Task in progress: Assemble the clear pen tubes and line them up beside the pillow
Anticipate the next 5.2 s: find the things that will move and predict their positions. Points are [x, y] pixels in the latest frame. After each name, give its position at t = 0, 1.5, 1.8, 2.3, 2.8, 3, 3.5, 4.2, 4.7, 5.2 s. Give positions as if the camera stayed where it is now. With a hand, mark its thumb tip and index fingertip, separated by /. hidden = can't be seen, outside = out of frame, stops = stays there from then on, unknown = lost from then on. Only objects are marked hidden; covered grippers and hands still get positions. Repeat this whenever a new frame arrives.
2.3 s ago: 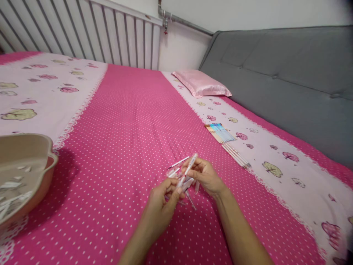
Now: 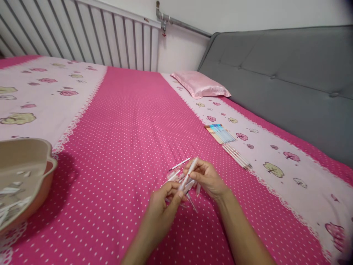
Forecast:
translucent pale pink pen: [188, 174] [189, 177] [188, 176] [153, 172] [150, 171] [158, 164] [259, 128] [251, 149] hidden hidden
left hand: [184, 191]/[187, 195] [186, 193]/[186, 199] [186, 192]/[187, 197] [170, 178]/[169, 178] [169, 178]/[170, 175] [168, 176]/[163, 170] [166, 175]/[160, 170] stops
right hand: [189, 175]/[187, 169] [186, 182]/[183, 176] [186, 180]/[182, 175] [173, 192]/[179, 179] [170, 191]/[172, 183] [174, 179]/[174, 174] [223, 151]/[223, 149] [252, 154]/[253, 154] unknown

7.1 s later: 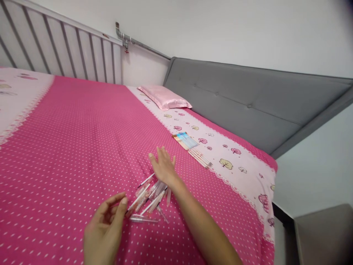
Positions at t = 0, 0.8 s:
right hand: [151, 153]/[158, 147] [170, 164]/[169, 165]

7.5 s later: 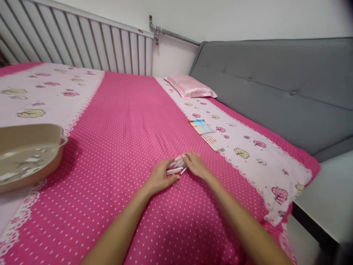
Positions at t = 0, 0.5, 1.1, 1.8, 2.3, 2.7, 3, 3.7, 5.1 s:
pile of clear pen tubes and refills: [177, 166] [178, 166] [181, 173] [177, 173] [176, 173] [177, 173] [182, 174] [185, 173] [185, 173]
white pen refill: hidden hidden hidden [174, 180] [174, 180] [174, 177] [186, 167] [182, 173] [217, 165]
left hand: [179, 176]/[176, 159] [180, 172]/[172, 158] [181, 186]/[178, 165] [162, 174]/[159, 176] [163, 194]/[163, 194] [169, 191]/[163, 193] [172, 178]/[169, 180] [187, 179]/[187, 178] [186, 184]/[185, 184]
right hand: [183, 155]/[182, 160] [187, 152]/[184, 155] [188, 161]/[181, 166] [194, 173]/[196, 169] [187, 176]/[185, 172] [185, 181]/[177, 177] [199, 173]/[193, 168] [185, 190]/[187, 188] [213, 168]/[232, 152]

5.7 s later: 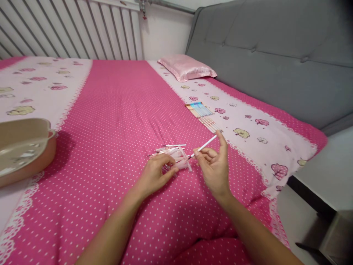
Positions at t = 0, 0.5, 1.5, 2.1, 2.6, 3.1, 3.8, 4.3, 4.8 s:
white pen refill: [203, 146] [200, 148] [180, 154] [176, 154] [157, 141] [160, 143] [170, 151] [171, 152] [174, 154]
clear pen tube: hidden hidden [181, 167] [181, 167] [182, 167] [188, 152] [190, 153] [195, 152] [192, 152]
left hand: [178, 167]/[177, 168] [179, 167]/[177, 168] [174, 163]/[176, 157] [174, 161]/[175, 157] [158, 149]/[160, 149] [161, 151]/[163, 149] [162, 156]/[164, 153] stops
right hand: [198, 151]/[218, 131] [195, 153]/[211, 133] [190, 160]/[192, 137] [188, 160]/[191, 138] [187, 168]/[183, 164] [192, 160]/[189, 154] [191, 154]/[195, 150] [195, 152]/[199, 147] [194, 152]/[196, 146]

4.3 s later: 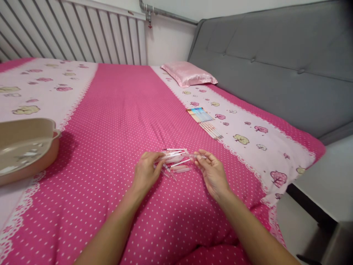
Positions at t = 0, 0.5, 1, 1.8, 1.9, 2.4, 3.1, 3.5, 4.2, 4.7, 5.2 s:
white pen refill: [173, 155] [175, 157] [177, 160] [179, 161] [179, 161] [178, 166] stops
clear pen tube: [197, 156] [194, 157] [192, 158] [190, 159] [190, 160] [189, 167] [186, 168] stops
left hand: [163, 160]/[165, 157] [163, 160]/[165, 158] [167, 162]/[169, 160] [169, 163]/[171, 161] [169, 163]/[171, 161] [173, 167]/[177, 165] stops
right hand: [196, 156]/[200, 151] [195, 156]/[198, 150] [192, 158]/[195, 152] [190, 159]/[194, 153] [189, 160]/[192, 154] [185, 168]/[182, 164] [184, 168]/[178, 167] [183, 170]/[182, 165] [184, 167]/[180, 167] [182, 170]/[183, 168] [184, 168]/[180, 167]

